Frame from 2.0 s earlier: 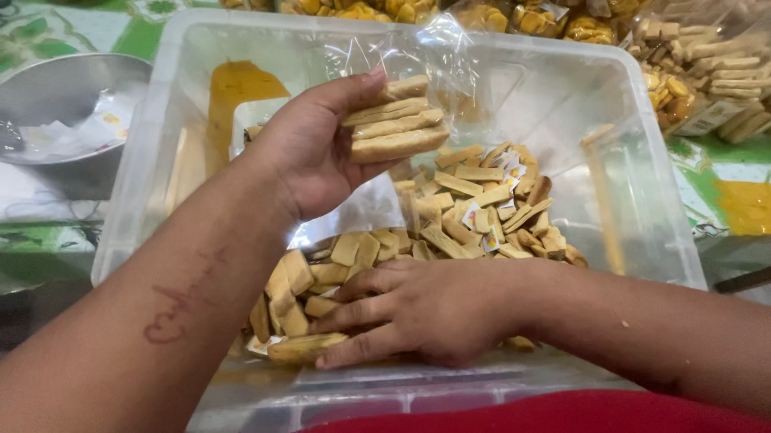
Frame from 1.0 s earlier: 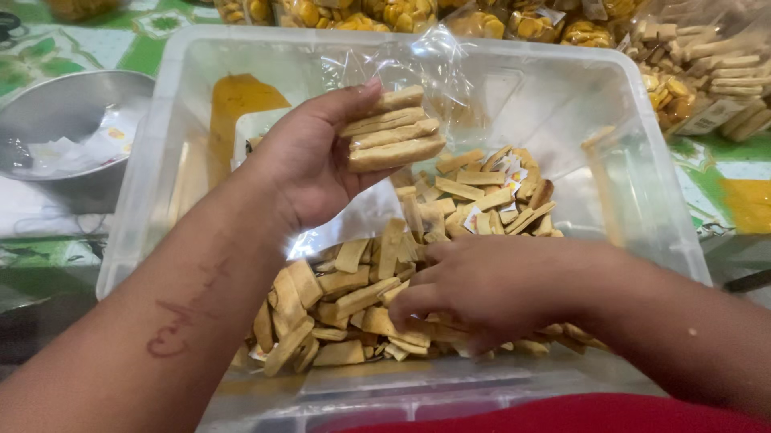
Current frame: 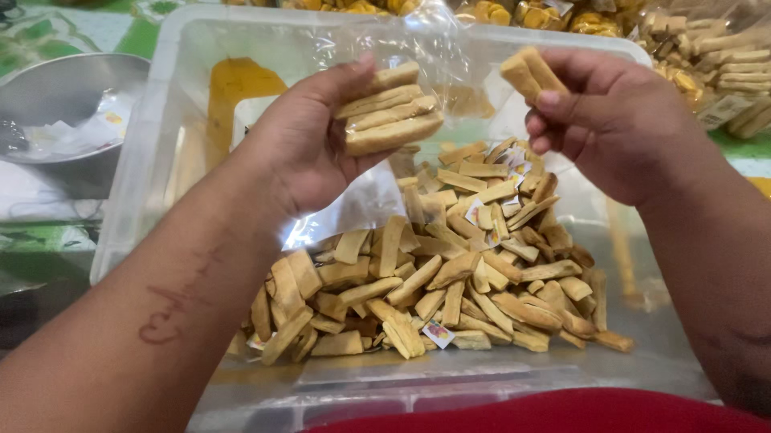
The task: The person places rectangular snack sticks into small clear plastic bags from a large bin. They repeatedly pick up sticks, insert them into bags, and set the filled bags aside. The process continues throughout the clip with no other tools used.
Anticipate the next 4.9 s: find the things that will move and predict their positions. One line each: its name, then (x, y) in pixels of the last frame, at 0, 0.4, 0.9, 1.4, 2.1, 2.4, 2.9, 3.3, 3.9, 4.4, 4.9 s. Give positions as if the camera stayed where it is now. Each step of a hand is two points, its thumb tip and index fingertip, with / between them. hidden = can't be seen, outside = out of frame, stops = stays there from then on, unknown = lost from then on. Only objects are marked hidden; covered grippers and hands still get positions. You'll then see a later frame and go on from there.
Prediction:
clear plastic bag with stacked snack sticks: (395, 96) (411, 110) (414, 114) (420, 119) (439, 146) (384, 90) (384, 89) (384, 91) (402, 105) (419, 110) (446, 122)
rectangular snack stick: (531, 77) (517, 97) (515, 81) (497, 80) (432, 119) (369, 58) (371, 57) (374, 60) (395, 79) (413, 82) (438, 95)
long rectangular snack stick: hidden hidden hidden hidden hidden hidden hidden (470, 220) (513, 73) (500, 56) (429, 74)
small printed paper label: (438, 334) (438, 334) (438, 334) (438, 334) (438, 334) (438, 334) (447, 335) (429, 317) stops
left hand: (363, 59)/(386, 80) (389, 72)/(403, 94) (389, 76)/(411, 92) (396, 88)/(414, 103) (423, 99)/(433, 127) (356, 39)/(370, 67) (355, 35)/(375, 60) (359, 40)/(373, 59) (379, 52)/(399, 78) (398, 56)/(421, 82) (426, 72)/(443, 96)
right hand: (543, 86)/(517, 66) (539, 72)/(535, 72) (537, 79)/(517, 61) (535, 86)/(523, 77) (478, 128)/(462, 122) (467, 180)/(456, 174) (456, 341)/(419, 333) (465, 206)/(441, 200) (536, 66)/(539, 58) (527, 68)/(536, 52) (490, 97)/(493, 85)

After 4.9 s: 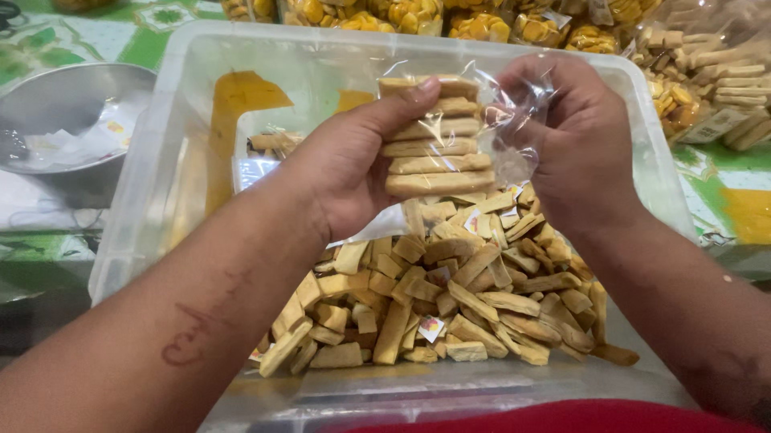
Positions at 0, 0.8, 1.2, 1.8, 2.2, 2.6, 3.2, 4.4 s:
clear plastic bag with stacked snack sticks: (448, 135) (453, 152) (422, 126) (407, 116) (409, 117) (410, 115) (429, 132) (448, 164)
rectangular snack stick: (441, 108) (451, 129) (414, 107) (391, 90) (391, 94) (387, 92) (414, 112) hidden
long rectangular snack stick: (431, 88) (436, 101) (399, 76) (371, 62) (380, 68) (375, 66) (400, 83) (433, 115)
thin rectangular snack stick: hidden hidden hidden hidden (481, 258) (532, 64) (490, 107) (456, 138)
left hand: (429, 86)/(445, 109) (443, 97)/(465, 122) (409, 77)/(430, 105) (378, 55)/(408, 66) (378, 58)/(409, 78) (372, 59)/(400, 80) (403, 72)/(440, 95) (458, 122)/(447, 114)
right hand: (491, 111)/(494, 99) (492, 108)/(500, 102) (504, 108)/(511, 96) (478, 293)/(503, 268) (462, 245)/(452, 234) (565, 74)/(551, 53) (513, 125)/(522, 113) (476, 155)/(485, 140)

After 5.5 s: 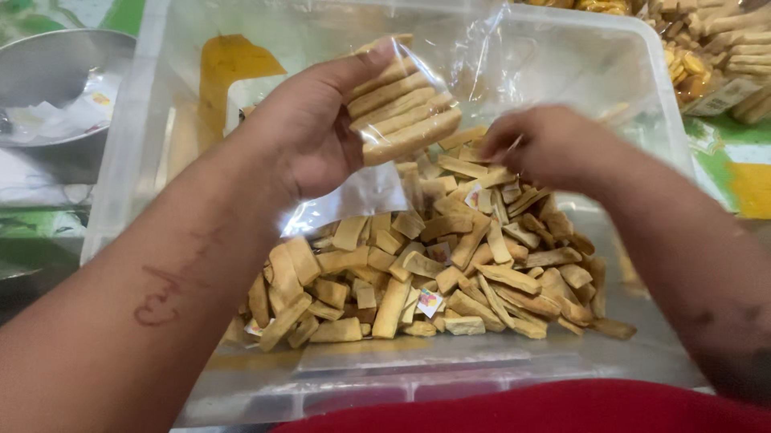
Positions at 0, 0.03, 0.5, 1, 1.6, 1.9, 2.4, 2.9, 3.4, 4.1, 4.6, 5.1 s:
clear plastic bag with stacked snack sticks: (416, 96) (416, 97) (413, 92) (416, 88) (427, 90) (431, 93) (457, 106) (452, 119) (460, 120) (431, 84) (460, 92) (464, 118)
long rectangular snack stick: (376, 51) (376, 51) (375, 44) (392, 30) (401, 29) (403, 34) (440, 47) (436, 67) (447, 66) (398, 27) (439, 28) (447, 62)
pale rectangular snack stick: hidden hidden hidden hidden hidden hidden hidden hidden (455, 91) (574, 8) (543, 5) (471, 81)
left hand: (385, 40)/(407, 65) (388, 48)/(406, 68) (388, 64)/(397, 70) (380, 33)/(400, 55) (388, 29)/(416, 56) (389, 33)/(417, 63) (430, 54)/(435, 66) (442, 81)/(428, 86) (440, 75)/(438, 94) (381, 38)/(407, 51) (415, 40)/(439, 53) (431, 74)/(450, 88)
right hand: (499, 161)/(487, 155) (492, 170)/(480, 162) (493, 131)/(495, 145) (538, 64)/(539, 63) (566, 60)/(563, 48) (593, 57)/(597, 44) (514, 73)/(515, 51) (481, 105)/(479, 96) (493, 91)/(492, 63) (631, 7)/outside (572, 42)/(562, 6) (497, 77)/(507, 58)

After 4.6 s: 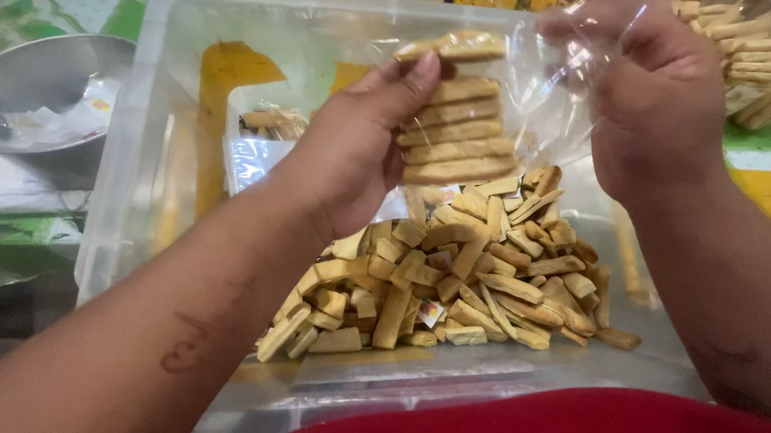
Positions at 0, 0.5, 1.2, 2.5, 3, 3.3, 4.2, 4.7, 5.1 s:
clear plastic bag with stacked snack sticks: (472, 111) (476, 136) (429, 117) (416, 103) (431, 113) (442, 140) (475, 177) (397, 106) (408, 109)
long rectangular snack stick: (452, 48) (459, 81) (400, 62) (382, 51) (400, 57) (419, 90) (463, 121) (364, 50) (367, 60)
pale rectangular snack stick: (557, 26) (483, 100) hidden hidden hidden hidden hidden hidden hidden
golden rectangular snack stick: hidden hidden hidden (500, 271) (533, 73) (497, 113) (463, 139) hidden hidden
left hand: (428, 60)/(451, 71) (444, 93)/(461, 105) (398, 51)/(429, 88) (375, 39)/(406, 63) (398, 46)/(419, 86) (424, 76)/(434, 102) (497, 156)/(459, 124) (391, 57)/(398, 78) (376, 87)/(382, 77)
right hand: (586, 62)/(577, 28) (509, 96)/(520, 78) (519, 104)/(520, 95) (490, 272)/(476, 268) (564, 78)/(570, 66) (533, 126)/(544, 111) (505, 149)/(527, 80) (537, 94)/(535, 88) (494, 210)/(491, 201)

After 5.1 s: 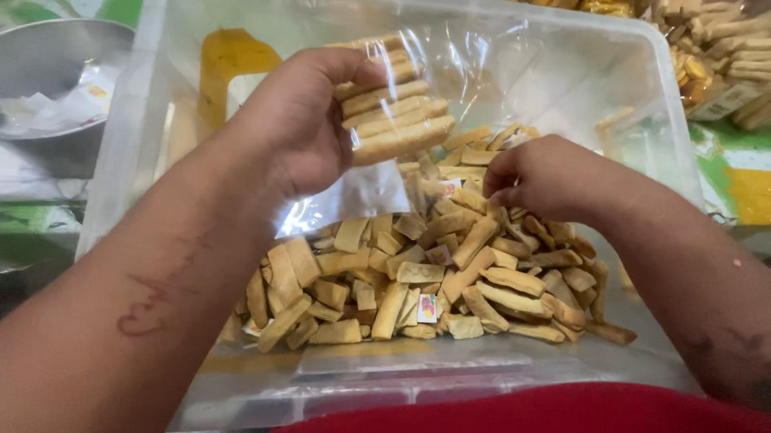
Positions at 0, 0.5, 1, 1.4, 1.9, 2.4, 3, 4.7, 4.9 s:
clear plastic bag with stacked snack sticks: (410, 96) (416, 99) (420, 101) (426, 115) (422, 104) (415, 110) (420, 104) (378, 90) (31, 112)
long rectangular snack stick: (367, 46) (376, 48) (383, 49) (394, 68) (402, 52) (394, 50) (393, 47) hidden hidden
small printed paper label: (426, 308) (426, 308) (426, 304) (434, 294) (444, 280) (479, 235) (523, 106) hidden hidden
left hand: (377, 72)/(383, 65) (381, 76)/(400, 69) (389, 75)/(408, 67) (398, 91)/(414, 85) (379, 51)/(407, 74) (408, 40)/(423, 66) (387, 37)/(409, 67) (422, 48)/(426, 7) (282, 28)/outside
right hand: (496, 202)/(493, 194) (484, 230)/(495, 228) (441, 328)/(434, 298) (445, 318)/(436, 305) (451, 284)/(432, 279) (475, 230)/(447, 227) (544, 100)/(527, 95) (496, 109)/(467, 74) (484, 123)/(453, 66)

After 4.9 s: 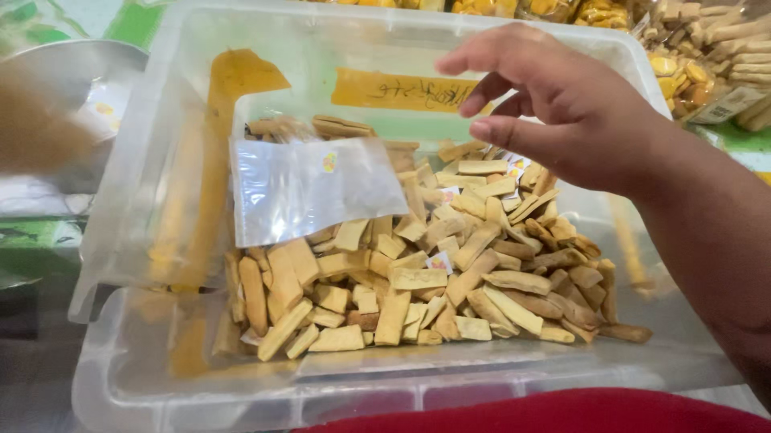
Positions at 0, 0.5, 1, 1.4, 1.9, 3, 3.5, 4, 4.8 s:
empty clear plastic bag: (316, 189) (316, 189) (302, 187) (439, 192) (458, 146) (474, 225) (431, 66) (420, 127) (380, 108)
right hand: (474, 127)/(443, 73) (418, 238)/(388, 184) (388, 203)/(385, 198) (445, 146)/(439, 131) (506, 81)/(493, 53) (611, 39)/(526, 97) (451, 181)/(442, 46) (425, 243)/(395, 144) (461, 260)/(446, 244)

